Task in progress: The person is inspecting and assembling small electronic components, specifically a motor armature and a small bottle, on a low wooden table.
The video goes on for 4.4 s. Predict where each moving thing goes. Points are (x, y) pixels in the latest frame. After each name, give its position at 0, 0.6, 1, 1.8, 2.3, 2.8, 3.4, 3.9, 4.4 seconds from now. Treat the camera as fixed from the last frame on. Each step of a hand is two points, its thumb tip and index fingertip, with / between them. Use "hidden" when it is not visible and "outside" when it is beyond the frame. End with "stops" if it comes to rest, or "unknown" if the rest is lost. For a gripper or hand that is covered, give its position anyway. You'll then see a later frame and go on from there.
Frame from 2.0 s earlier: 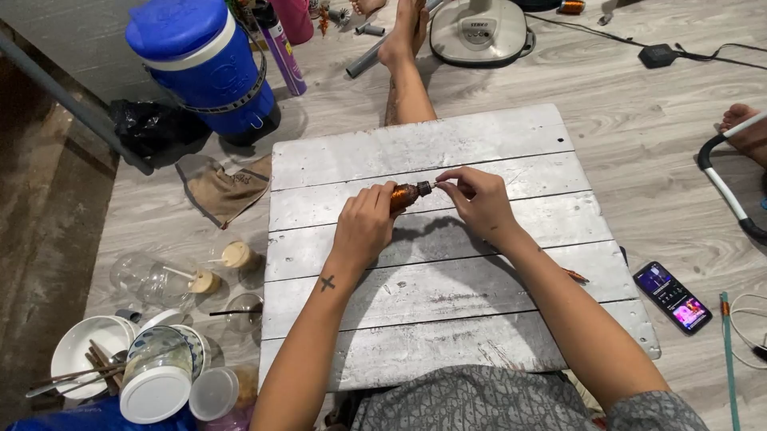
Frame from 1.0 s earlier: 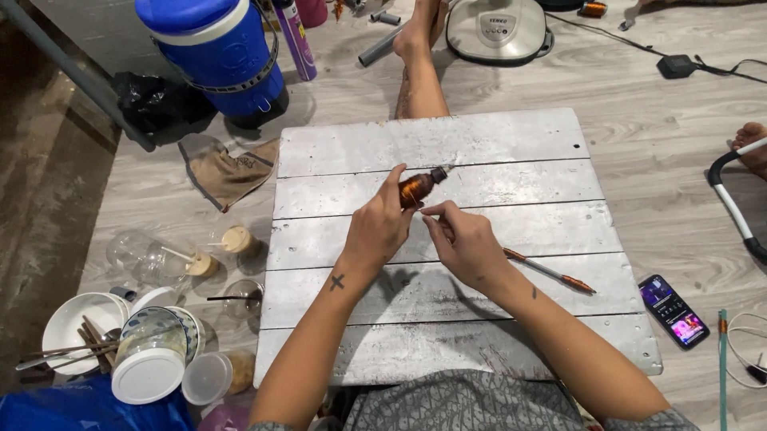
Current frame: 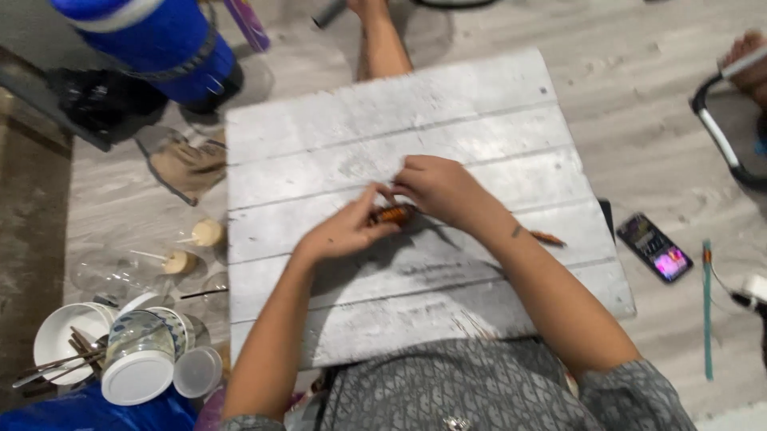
copper-wound motor armature: (392, 215) (378, 213) (381, 205) (379, 209) (369, 210) stops
smartphone with lit screen: (654, 248) (654, 248) (665, 262) (612, 275) (609, 273) (611, 274) (604, 277) stops
left hand: (393, 231)/(389, 203) (378, 203)/(387, 204) (385, 198)/(390, 201) (385, 203)/(387, 200) (373, 207)/(372, 198) (371, 206)/(373, 200) stops
right hand: (396, 189)/(402, 184) (438, 278)/(427, 247) (671, 279)/(692, 233) (587, 281)/(631, 261) (599, 279)/(628, 254) (609, 287)/(638, 254) (617, 287)/(646, 257) (617, 286)/(644, 260) (615, 289)/(636, 264)

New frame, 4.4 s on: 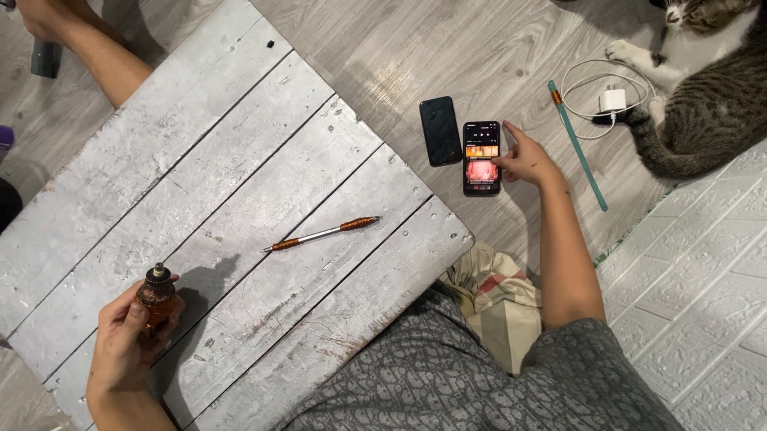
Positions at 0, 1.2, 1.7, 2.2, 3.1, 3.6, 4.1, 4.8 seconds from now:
copper-wound motor armature: (157, 300) (159, 303) (161, 303) (162, 301) (135, 300) (91, 320) (57, 331) (97, 333)
left hand: (143, 299)/(172, 277) (146, 302)/(172, 280) (147, 303)/(173, 280) (147, 301)/(171, 279) (117, 307)/(153, 276) (51, 339)/(99, 285) (20, 330)/(46, 306) (79, 335)/(112, 309)
right hand: (494, 165)/(505, 123) (497, 163)/(515, 117) (496, 159)/(513, 114) (497, 171)/(509, 115) (520, 152)/(522, 132) (63, 347)/(50, 310) (95, 329)/(112, 311) (123, 315)/(143, 313)

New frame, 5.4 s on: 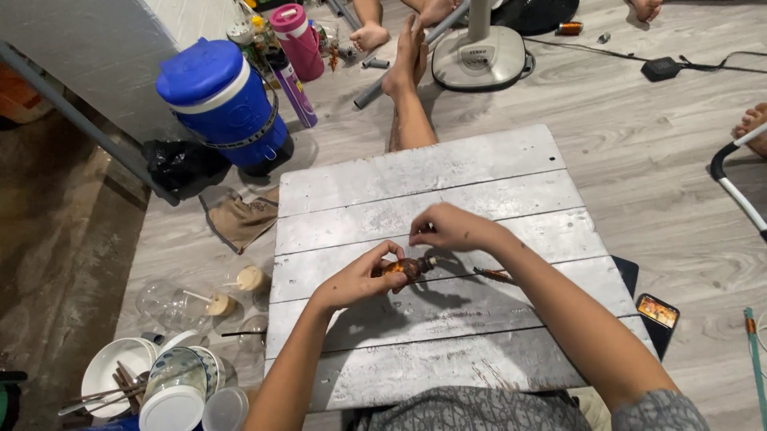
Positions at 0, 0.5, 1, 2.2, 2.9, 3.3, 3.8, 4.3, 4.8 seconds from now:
copper-wound motor armature: (399, 269) (387, 228) (366, 217) (349, 218) (359, 218) (366, 220) (376, 222) (389, 227) (387, 224)
left hand: (407, 275)/(401, 262) (398, 238)/(383, 223) (374, 214)/(369, 210) (343, 204)/(361, 211) (354, 208)/(373, 212) (357, 209)/(379, 210) (368, 210)/(391, 215) (382, 214)/(405, 222) (379, 212)/(402, 219)
right hand: (414, 238)/(414, 245) (407, 239)/(405, 234) (436, 211)/(413, 201) (419, 223)/(420, 235) (420, 218)/(423, 221) (410, 236)/(413, 231) (411, 254)/(405, 232) (414, 217)/(417, 225) (412, 226)/(416, 236)

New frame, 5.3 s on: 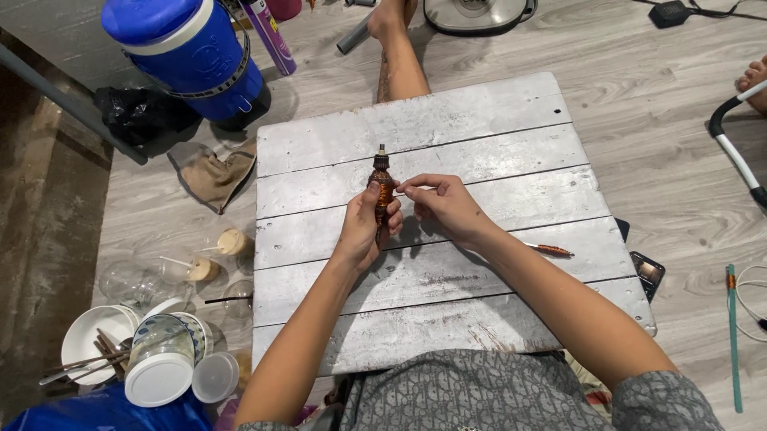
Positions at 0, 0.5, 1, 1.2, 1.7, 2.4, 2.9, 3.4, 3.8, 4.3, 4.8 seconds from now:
copper-wound motor armature: (381, 192) (378, 193) (379, 194) (376, 192) (375, 191) (370, 191) (373, 191) (373, 190) (379, 189) (368, 189) (335, 183)
left hand: (371, 177)/(397, 185) (370, 177)/(393, 184) (372, 179)/(394, 187) (368, 176)/(392, 183) (364, 176)/(390, 184) (359, 176)/(385, 182) (362, 178)/(387, 185) (363, 176)/(389, 184) (370, 174)/(394, 181) (360, 175)/(383, 181) (323, 164)/(347, 172)
right hand: (407, 193)/(398, 190) (414, 185)/(412, 185) (421, 179)/(424, 167) (426, 173)/(423, 164) (436, 177)/(422, 161) (440, 172)/(441, 189) (463, 156)/(444, 163) (444, 154)/(445, 155) (473, 148)/(461, 171) (445, 149)/(447, 163) (477, 141)/(470, 144)

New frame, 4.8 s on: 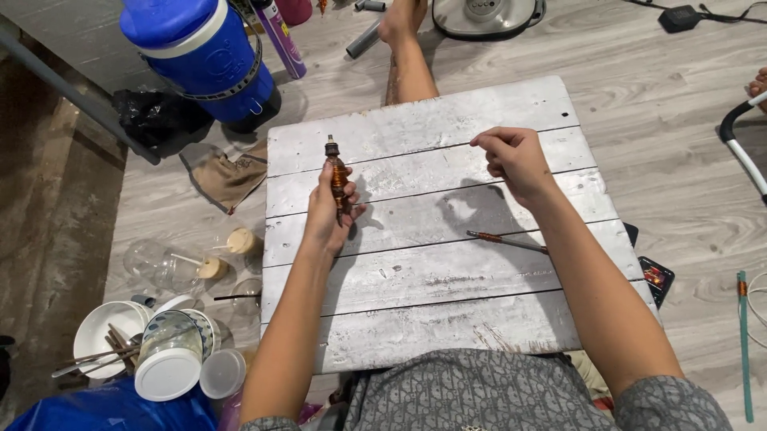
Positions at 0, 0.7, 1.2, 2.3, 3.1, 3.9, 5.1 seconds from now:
copper-wound motor armature: (337, 181) (327, 175) (379, 191) (418, 236) (377, 199) (392, 210) (400, 227)
left hand: (326, 162)/(349, 170) (323, 162)/(341, 172) (397, 195)/(393, 195) (422, 249)/(410, 229) (366, 205)/(370, 179) (387, 200)/(402, 207) (415, 241)/(403, 214)
right hand: (478, 141)/(472, 143) (479, 166)/(481, 167) (416, 215)/(404, 166) (420, 204)/(422, 203) (414, 213)/(413, 214) (410, 221)/(413, 220) (411, 219)/(415, 216)

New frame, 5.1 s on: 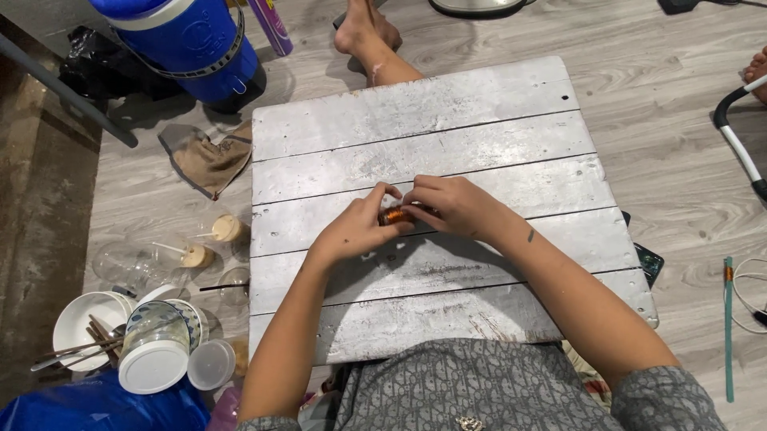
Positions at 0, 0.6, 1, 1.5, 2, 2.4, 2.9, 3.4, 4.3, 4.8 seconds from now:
copper-wound motor armature: (395, 215) (374, 187) (373, 183) (353, 186) (361, 189) (374, 176) (371, 178) (366, 180) (371, 178) (372, 181)
left hand: (411, 229)/(398, 201) (386, 187)/(384, 190) (386, 185)/(389, 185) (359, 189)/(363, 189) (368, 190)/(369, 194) (385, 176)/(387, 184) (383, 174)/(384, 186) (379, 175)/(385, 181) (379, 176)/(387, 178) (384, 179)/(388, 175)
right hand: (407, 207)/(412, 204) (406, 202)/(396, 195) (409, 191)/(408, 182) (404, 206)/(402, 198) (420, 217)/(410, 205) (405, 194)/(402, 206) (400, 206)/(394, 177) (398, 195)/(390, 189) (410, 188)/(407, 170) (414, 197)/(400, 192)

